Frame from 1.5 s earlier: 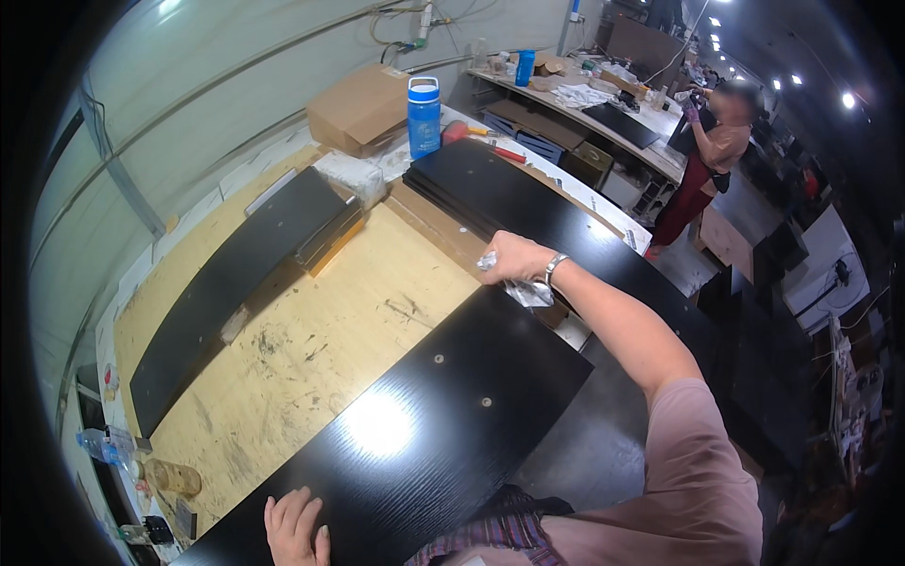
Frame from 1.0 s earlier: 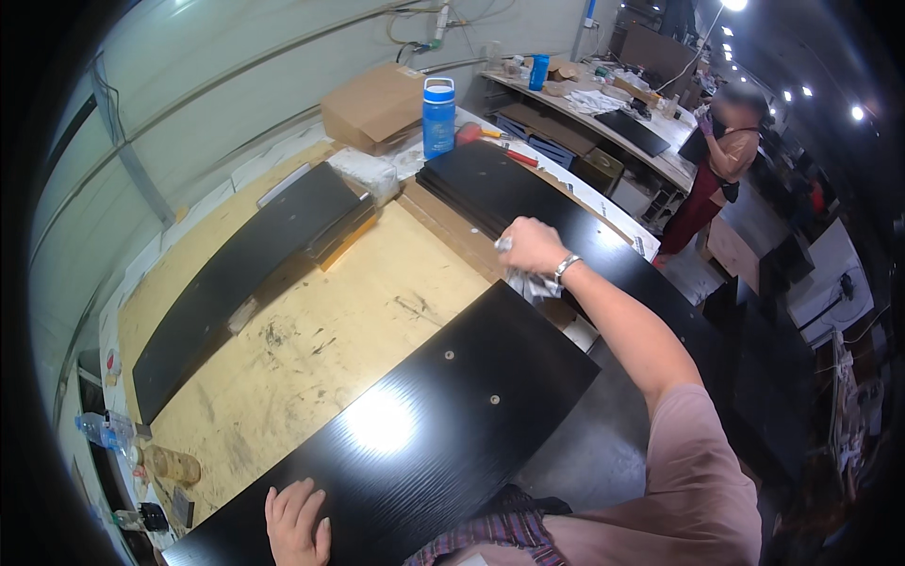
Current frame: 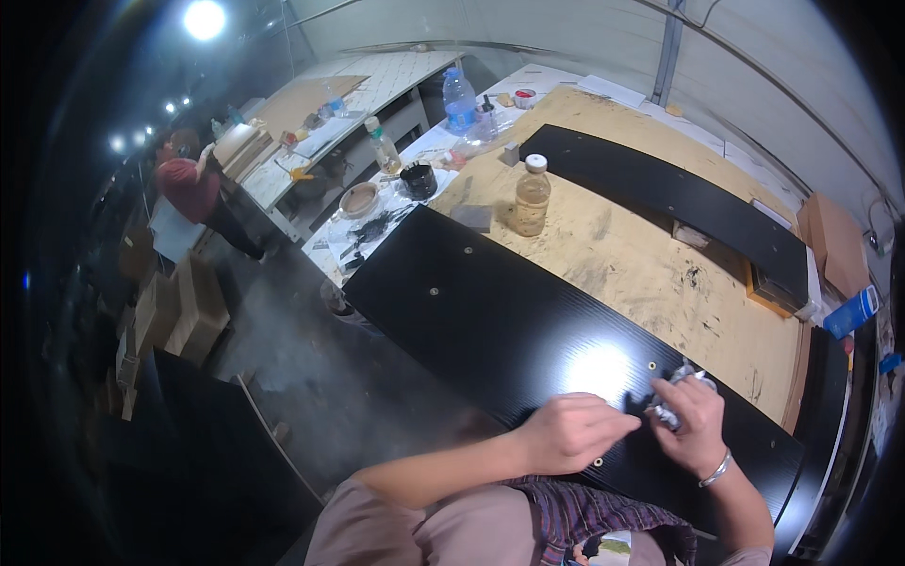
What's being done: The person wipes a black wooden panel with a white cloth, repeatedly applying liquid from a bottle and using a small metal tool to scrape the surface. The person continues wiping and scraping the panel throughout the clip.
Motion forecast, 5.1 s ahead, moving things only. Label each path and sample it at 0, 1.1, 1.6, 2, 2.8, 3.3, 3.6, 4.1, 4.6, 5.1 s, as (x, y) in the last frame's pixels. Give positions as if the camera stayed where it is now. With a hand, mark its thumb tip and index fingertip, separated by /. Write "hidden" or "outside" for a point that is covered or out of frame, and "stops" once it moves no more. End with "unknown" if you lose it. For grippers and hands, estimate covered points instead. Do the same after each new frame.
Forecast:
white cloth: (676, 396) (444, 273) (466, 291) (320, 245) (304, 287) (316, 278) (344, 261) (384, 241) (385, 243) (368, 270)
small black and grey sanding block: hidden (367, 245) (524, 183) (428, 230) (361, 289) (417, 228) (495, 211) (491, 206) (483, 206) (483, 206)
left hand: (613, 436)/(629, 421) (360, 265)/(358, 252) (477, 364)/(507, 296) (332, 269)/(330, 247) (310, 293)/(307, 283) (323, 288)/(321, 275) (352, 289)/(356, 268) (393, 257)/(399, 251) (372, 261)/(386, 260) (362, 278)/(374, 274)
right hand: (655, 413)/(657, 384) (404, 285)/(410, 256) (513, 193)/(520, 176) (437, 249)/(429, 219) (379, 286)/(376, 277) (426, 236)/(423, 225) (490, 201)/(503, 205) (487, 210)/(497, 211) (478, 208)/(489, 209) (476, 209)/(488, 210)

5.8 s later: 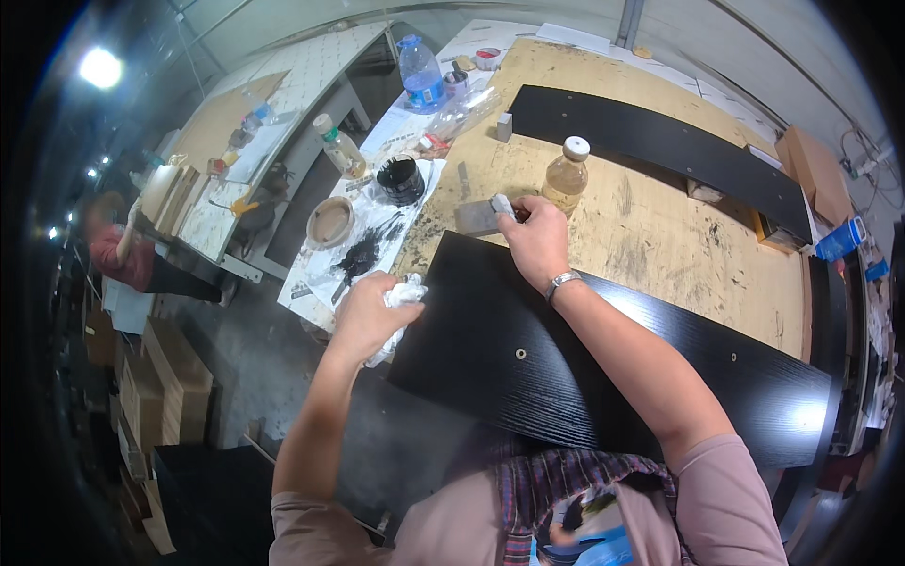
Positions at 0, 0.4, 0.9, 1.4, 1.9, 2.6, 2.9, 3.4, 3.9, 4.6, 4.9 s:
white cloth: (400, 303) (398, 286) (485, 372) (489, 379) (485, 378) (480, 374) (530, 371) (687, 346) (676, 338) (686, 337) (689, 339)
small black and grey sanding block: (505, 208) (504, 208) (449, 215) (489, 228) (498, 233) (642, 288) (790, 353) (802, 357) (830, 371) (810, 428) (805, 481)
left hand: (419, 308)/(403, 297) (412, 309)/(402, 292) (480, 398)/(491, 378) (479, 405)/(495, 386) (477, 405)/(492, 386) (469, 388)/(487, 371) (513, 383)/(540, 359) (681, 359)/(698, 329) (673, 350)/(687, 323) (688, 343)/(705, 320) (694, 348)/(706, 320)
right hand: (504, 215)/(513, 208) (502, 216)/(513, 210) (448, 225)/(461, 220) (494, 241)/(510, 244) (501, 250)/(517, 252) (653, 306)/(661, 303) (789, 358)/(790, 363) (805, 367)/(807, 369) (828, 374)/(828, 371) (808, 435)/(811, 422) (800, 484)/(805, 476)

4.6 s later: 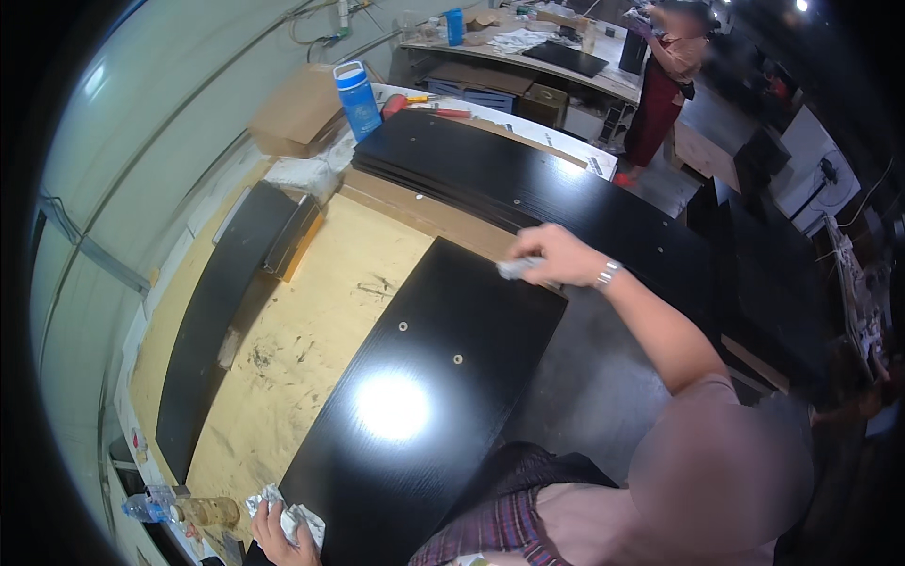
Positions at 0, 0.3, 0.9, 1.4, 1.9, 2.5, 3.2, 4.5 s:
white cloth: (290, 518) (291, 518) (287, 516) (289, 515) (247, 542) (255, 545) outside outside
small black and grey sanding block: (518, 267) (603, 282) (548, 313) (542, 337) (447, 501) outside outside outside
left hand: (295, 520)/(275, 501) (298, 518)/(275, 499) (295, 512)/(273, 496) (294, 522)/(275, 503) (243, 547)/(231, 532) (252, 545)/(239, 526) outside outside
right hand: (524, 278)/(510, 261) (602, 299)/(596, 281) (552, 335)/(553, 315) (537, 355)/(539, 336) (420, 547)/(415, 540) outside outside outside

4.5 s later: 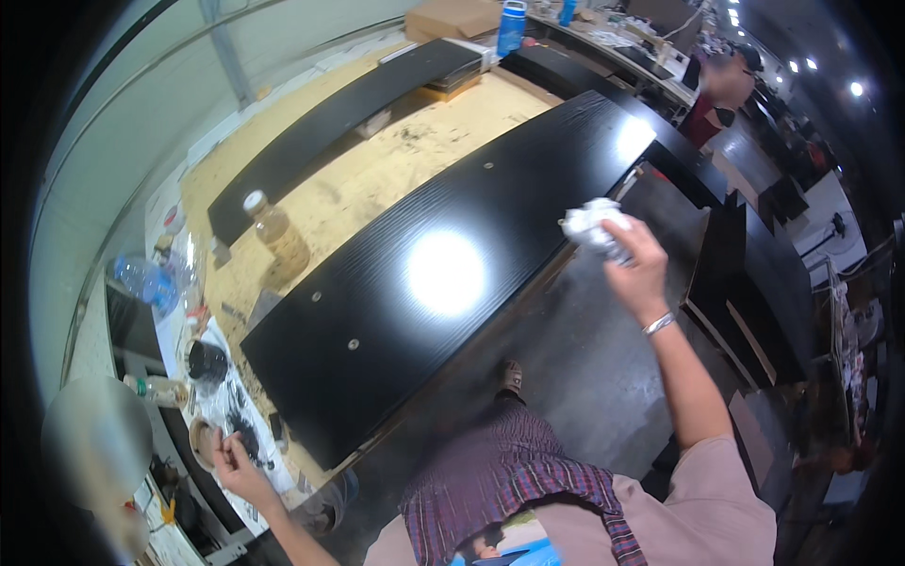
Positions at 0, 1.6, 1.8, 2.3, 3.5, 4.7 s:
white cloth: (597, 229) (530, 165) (530, 167) (537, 162) (540, 157) (576, 181)
left hand: (231, 439)/(218, 425) (526, 152)/(512, 129) (525, 154)/(515, 133) (531, 148)/(518, 132) (535, 147)/(521, 128) (605, 221)/(590, 177)
right hand: (600, 262)/(588, 233) (596, 207)/(580, 186) (601, 198)/(589, 183) (577, 147)/(578, 143) (580, 136)/(578, 136) (593, 124)/(584, 115)

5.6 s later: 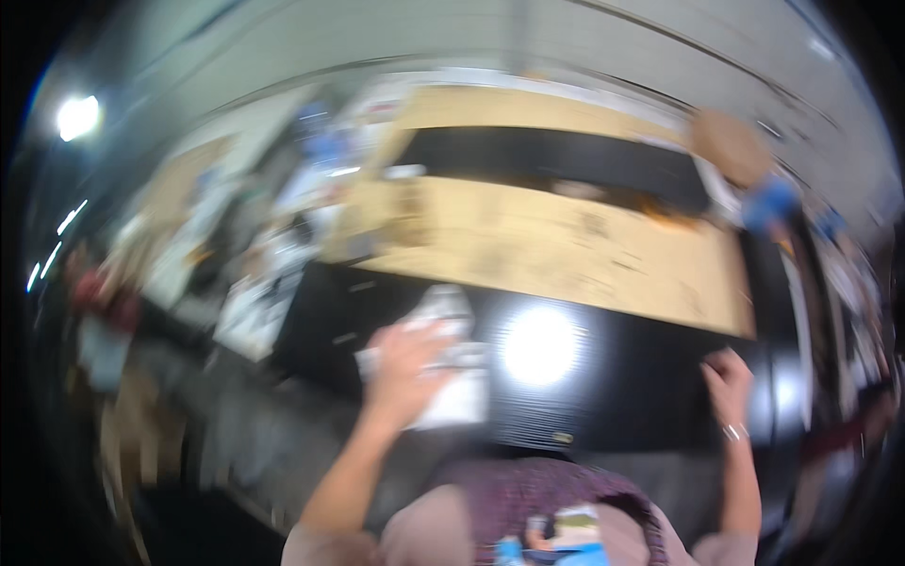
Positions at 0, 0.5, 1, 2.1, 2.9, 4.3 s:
white cloth: (441, 361) (438, 370) (433, 367) (606, 366) (406, 376) (577, 342)
black wooden panel: (537, 368) (537, 368) (537, 368) (537, 368) (537, 368) (511, 329)
left hand: (448, 376)/(450, 342) (427, 367)/(432, 337) (419, 367)/(425, 336) (621, 376)/(630, 338) (398, 405)/(406, 376) (595, 404)/(601, 346)
right hand: (707, 367)/(709, 367) (704, 369)/(706, 365) (699, 380)/(704, 369) (610, 447)/(622, 415) (608, 440)/(611, 407) (628, 291)/(647, 308)

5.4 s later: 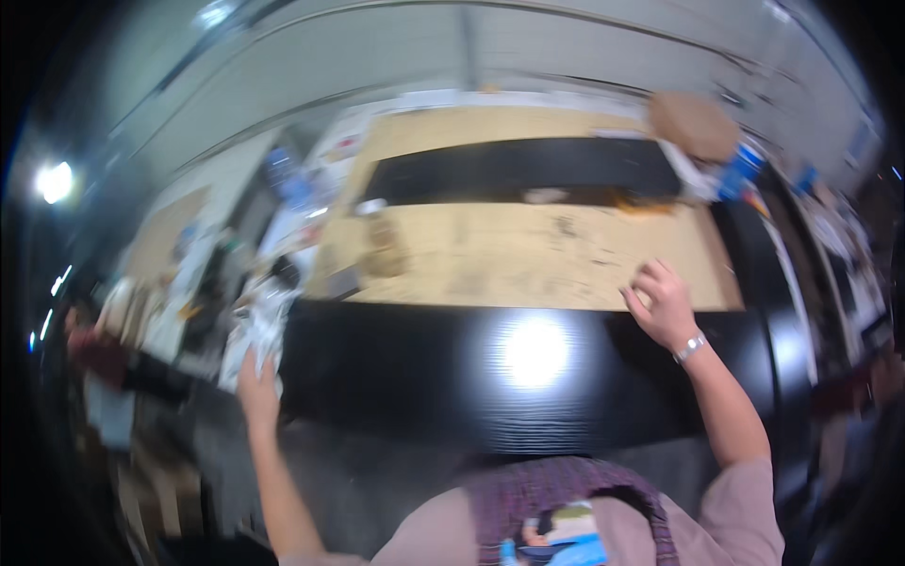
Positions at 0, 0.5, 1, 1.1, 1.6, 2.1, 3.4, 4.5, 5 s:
white cloth: (262, 328) (612, 351) (705, 332) (711, 387) (579, 377) (550, 376) (543, 375) (528, 380) (528, 380)
black wooden panel: (523, 379) (560, 377) (564, 374) (559, 374) (508, 380) stops
thin metal scraper blade: hidden hidden hidden hidden hidden hidden (303, 382) (292, 330) (332, 333)
left hand: (272, 361)/(254, 341) (597, 411)/(620, 349) (694, 371)/(712, 335) (683, 430)/(714, 401) (479, 406)/(477, 364) (247, 420)/(248, 416) (311, 388)/(307, 387) (289, 342)/(290, 342) (321, 346)/(319, 346)
right hand: (623, 291)/(636, 292) (733, 332)/(758, 330) (736, 328)/(752, 334) (735, 328)/(750, 334) (674, 354)/(688, 315) (582, 405)/(576, 388) (562, 412)/(562, 390) (541, 421)/(547, 400) (541, 422)/(546, 400)

